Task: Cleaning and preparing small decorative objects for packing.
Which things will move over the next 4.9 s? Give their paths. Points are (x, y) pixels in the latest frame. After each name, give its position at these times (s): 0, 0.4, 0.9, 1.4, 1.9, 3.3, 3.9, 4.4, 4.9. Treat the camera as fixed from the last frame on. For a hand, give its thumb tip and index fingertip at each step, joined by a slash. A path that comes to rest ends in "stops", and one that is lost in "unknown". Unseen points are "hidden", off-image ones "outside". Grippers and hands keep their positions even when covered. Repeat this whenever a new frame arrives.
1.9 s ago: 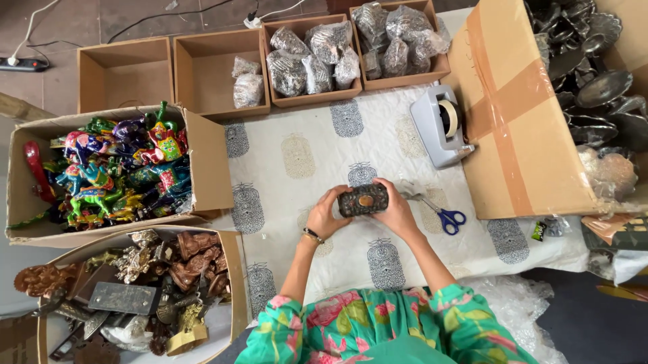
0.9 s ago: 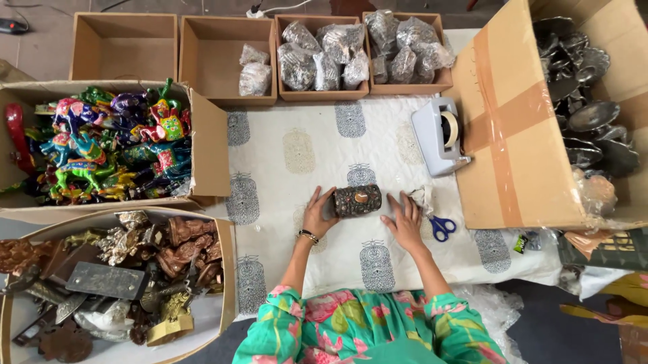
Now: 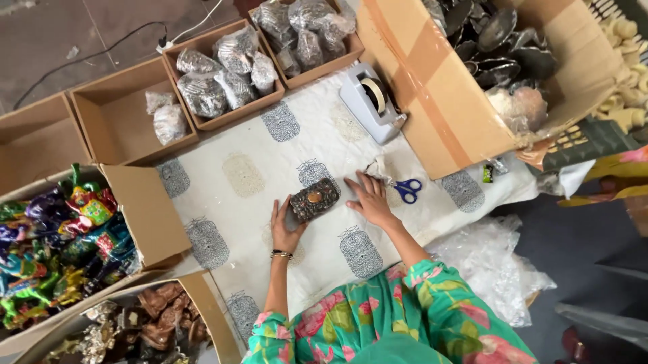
clear bubble wrap sheet: hidden hidden hidden hidden (493, 273) (404, 236) (378, 222) (366, 220) (358, 232)
left hand: (307, 224)/(290, 196) (306, 218)/(285, 190) (324, 224)/(300, 203) (330, 222)/(311, 204) (334, 234)/(325, 220) (369, 212)/(368, 201) (338, 207)/(329, 204) (325, 217)/(325, 215) (279, 227)/(287, 221)
right hand: (346, 203)/(347, 179) (339, 202)/(335, 183) (423, 263)/(415, 265) (448, 258)/(449, 257) (528, 290)/(510, 281) (470, 291)/(464, 299) (434, 237)/(433, 238) (396, 231)/(398, 223) (420, 221)/(428, 228)

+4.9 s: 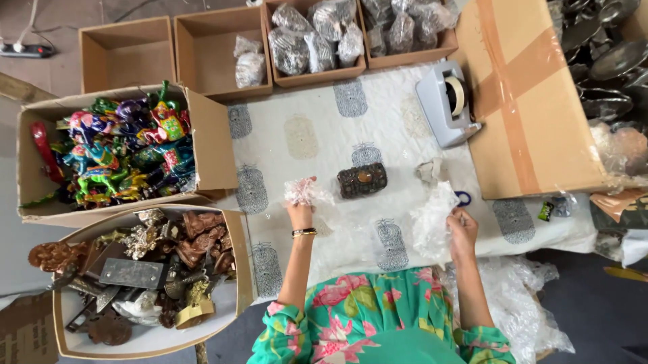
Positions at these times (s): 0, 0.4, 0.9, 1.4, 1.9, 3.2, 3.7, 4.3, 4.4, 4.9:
clear bubble wrap sheet: (380, 210) (325, 213) (358, 227) (388, 232) (431, 250) hidden hidden hidden hidden hidden
left hand: (305, 184)/(313, 180) (305, 186)/(311, 181) (306, 197)/(315, 193) (381, 228)/(377, 203) (431, 256)/(446, 232) (324, 254)/(317, 269) (312, 248)/(292, 265) (299, 237)/(278, 255) (298, 238)/(276, 255) (309, 242)/(299, 259)
right hand: (446, 219)/(453, 228) (380, 255)/(355, 247) (397, 243)/(387, 235) (402, 252)/(413, 217) (427, 254)/(428, 239) (451, 265)/(458, 264) (437, 273)/(435, 269) (417, 255)/(418, 251) (422, 254)/(430, 253) (489, 307)/(483, 297)

